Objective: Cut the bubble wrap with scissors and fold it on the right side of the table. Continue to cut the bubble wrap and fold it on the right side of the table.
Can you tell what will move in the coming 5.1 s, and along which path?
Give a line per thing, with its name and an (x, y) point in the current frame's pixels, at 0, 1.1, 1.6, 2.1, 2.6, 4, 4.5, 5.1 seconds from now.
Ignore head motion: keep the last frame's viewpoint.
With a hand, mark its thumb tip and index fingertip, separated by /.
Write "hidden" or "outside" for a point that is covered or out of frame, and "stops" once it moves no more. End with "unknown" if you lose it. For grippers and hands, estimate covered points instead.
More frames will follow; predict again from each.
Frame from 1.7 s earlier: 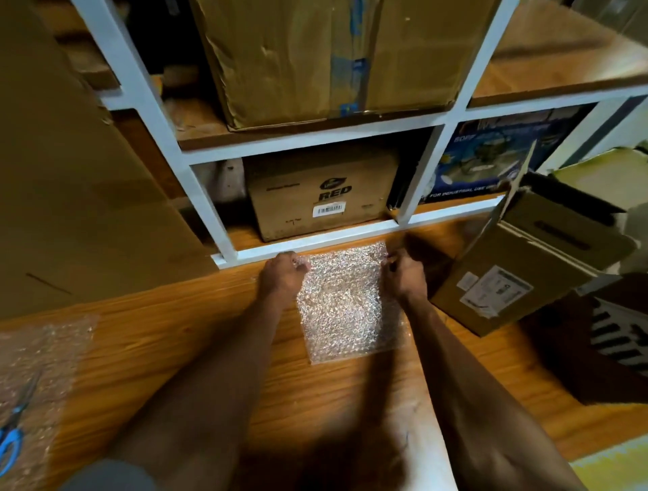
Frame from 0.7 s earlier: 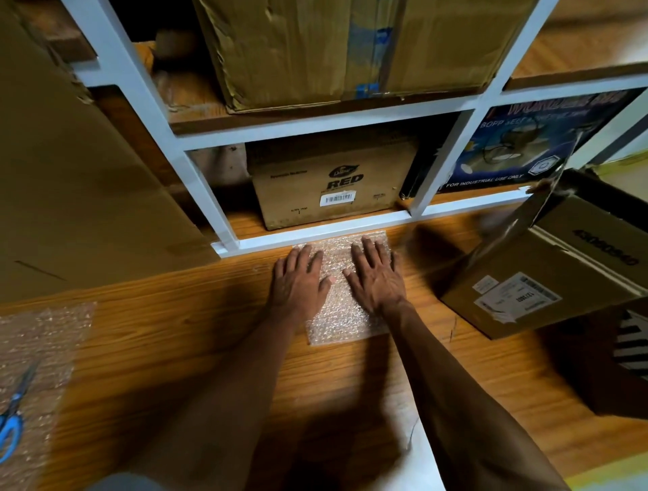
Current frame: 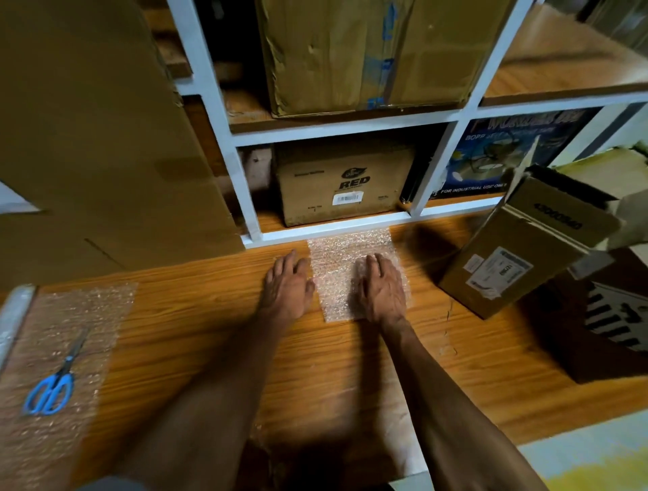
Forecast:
blue-handled scissors: (63, 373) (63, 373) (63, 373) (63, 373) (63, 373) (63, 373) (90, 380) (48, 414)
thin bubble wrap roll with loose end: (12, 324) (12, 324) (22, 381) outside outside outside stops
left hand: (314, 281)/(308, 256) (9, 444)/(25, 411) outside outside outside outside (76, 414)/(58, 392) (23, 458)/(4, 444)
right hand: (361, 278)/(372, 257) (13, 479)/(67, 438) (71, 419)/(95, 414) (63, 437)/(101, 409) (69, 451)/(84, 428) (37, 450)/(65, 427) (62, 445)/(83, 423) (25, 421)/(16, 434)

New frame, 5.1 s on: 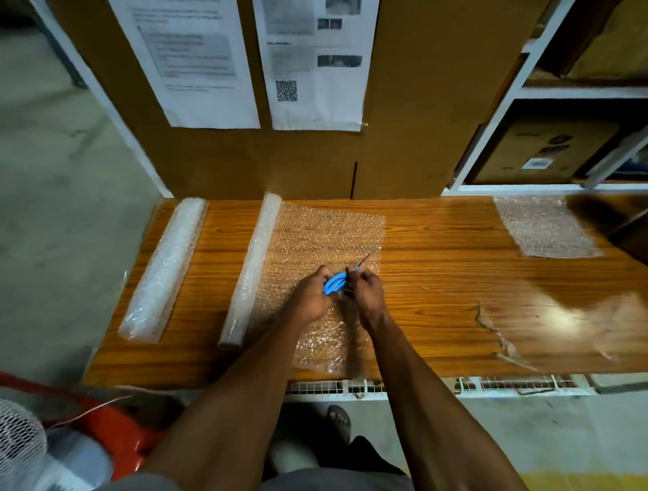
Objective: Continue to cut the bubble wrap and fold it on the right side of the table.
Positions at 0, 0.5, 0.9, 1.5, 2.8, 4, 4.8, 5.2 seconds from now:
blue-handled scissors: (346, 275) (303, 315) (278, 362) (266, 394) (270, 393) (288, 384) (285, 379) (290, 375)
left hand: (342, 296)/(335, 284) (299, 339)/(305, 330) (276, 383)/(280, 382) (262, 417)/(270, 411) (278, 408)/(277, 412) (289, 398)/(292, 401) (290, 403)/(293, 375) (297, 407)/(298, 375)
right hand: (349, 271)/(343, 278) (304, 309)/(292, 311) (309, 394)/(305, 352) (314, 380)/(309, 375) (315, 369)/(305, 330) (315, 370)/(313, 333) (319, 368)/(315, 329) (320, 367)/(317, 327)

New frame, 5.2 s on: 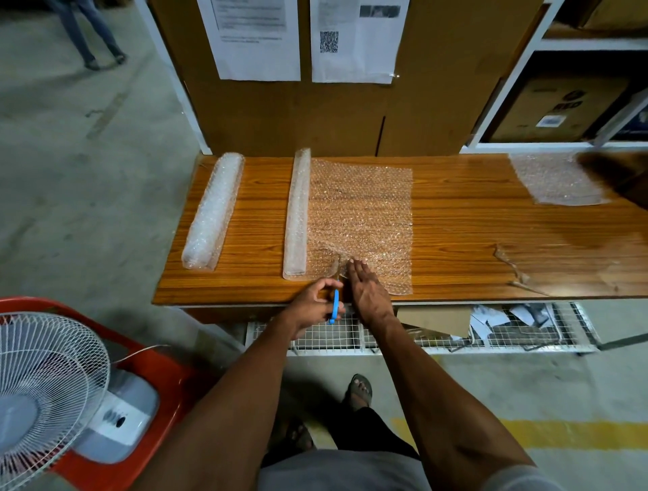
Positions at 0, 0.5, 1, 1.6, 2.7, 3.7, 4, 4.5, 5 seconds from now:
blue-handled scissors: (336, 290) (342, 287) (340, 284) (341, 278) (340, 273) (343, 263) (345, 257) (346, 252) (346, 246)
left hand: (345, 313)/(343, 290) (343, 307)/(347, 288) (346, 306)/(347, 283) (349, 296)/(349, 280) (345, 293)/(347, 278) (348, 280)/(351, 264) (350, 271)/(352, 258) (353, 269)/(353, 254) (349, 259)/(355, 247)
right hand: (359, 289)/(356, 254) (360, 290)/(356, 258) (360, 288)/(356, 256) (359, 291)/(350, 262) (353, 287)/(347, 276) (349, 277)/(355, 250) (349, 278)/(358, 246) (349, 279)/(358, 247) (346, 283)/(354, 240)

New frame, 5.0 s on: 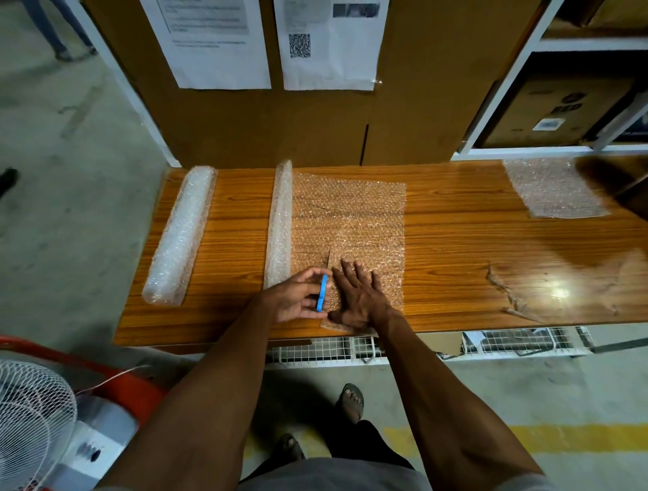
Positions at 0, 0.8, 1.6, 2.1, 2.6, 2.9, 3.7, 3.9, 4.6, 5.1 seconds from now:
blue-handled scissors: (325, 277) (328, 269) (333, 262) (332, 260) (337, 251) (335, 250) (341, 235) (339, 235) (346, 224) (345, 224)
left hand: (328, 293)/(335, 278) (334, 285)/(337, 271) (335, 279)/(340, 262) (332, 282)/(338, 263) (339, 266)/(344, 252) (339, 271)/(343, 253) (343, 251)/(347, 237) (344, 253)/(346, 239) (346, 239)/(352, 224) (347, 242)/(350, 228)
right hand: (327, 316)/(336, 266) (330, 302)/(341, 258) (332, 310)/(343, 256) (341, 281)/(351, 253) (338, 287)/(348, 244) (342, 270)/(351, 240) (339, 258)/(353, 225) (341, 260)/(353, 225) (357, 238)/(360, 214) (355, 239)/(362, 217)

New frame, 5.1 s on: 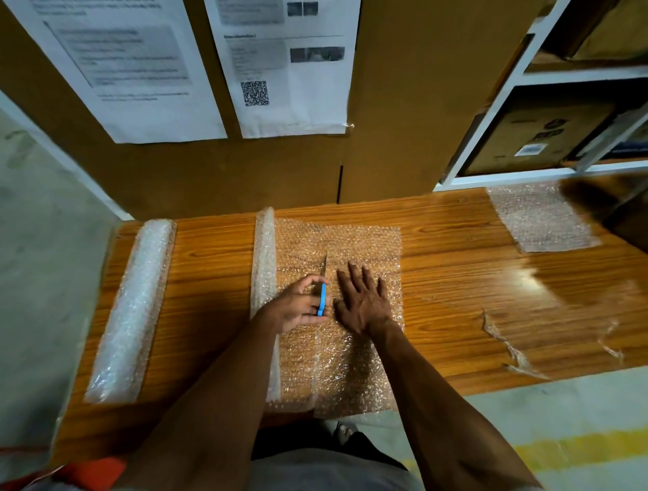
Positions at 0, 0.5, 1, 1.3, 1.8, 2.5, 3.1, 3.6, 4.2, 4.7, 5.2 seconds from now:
blue-handled scissors: (324, 284) (329, 273) (326, 273) (328, 267) (329, 263) (332, 253) (332, 245) (317, 251) (308, 265) (303, 274) (303, 274)
cut bubble wrap sheet: hidden hidden hidden hidden hidden (361, 316) (361, 316) (368, 313) (366, 320) (373, 324) (391, 320)
left hand: (328, 306)/(330, 287) (330, 291)/(336, 273) (332, 292)/(335, 272) (332, 283)/(337, 264) (331, 280)/(338, 260) (335, 269)/(340, 251) (336, 262)/(340, 243) (315, 263)/(310, 257) (313, 287)/(322, 284) (342, 320)/(342, 315) (363, 286)/(353, 268)
right hand: (337, 297)/(343, 269) (337, 300)/(345, 270) (338, 281)/(343, 256) (339, 284)/(343, 258) (340, 284)/(344, 259) (340, 285)/(345, 258) (340, 285)/(345, 257) (349, 283)/(354, 257) (391, 310)/(412, 295) (404, 319)/(412, 318) (421, 298)/(428, 277)

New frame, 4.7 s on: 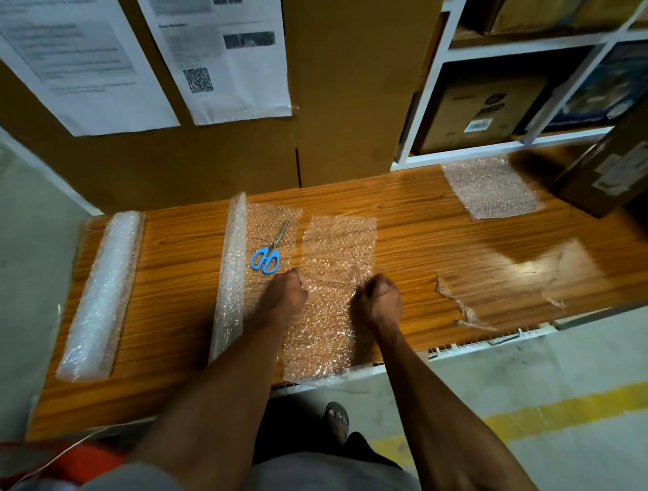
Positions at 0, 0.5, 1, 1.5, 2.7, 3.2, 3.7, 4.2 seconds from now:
cut bubble wrap sheet: (332, 292) (340, 281) (345, 254) (345, 205) (474, 198) (536, 160) (521, 177) (493, 182)
left hand: (303, 291)/(303, 286) (316, 254)/(307, 239) (313, 217)/(317, 206) (308, 170)/(311, 150) (435, 161)/(429, 152) (498, 137)/(492, 136) (479, 150)/(473, 154) (463, 155)/(455, 160)
right hand: (362, 287)/(371, 286) (370, 261)/(376, 242) (385, 216)/(385, 204) (393, 166)/(402, 151) (521, 143)/(513, 151) (558, 154)/(550, 158) (544, 174)/(545, 173) (515, 174)/(516, 179)

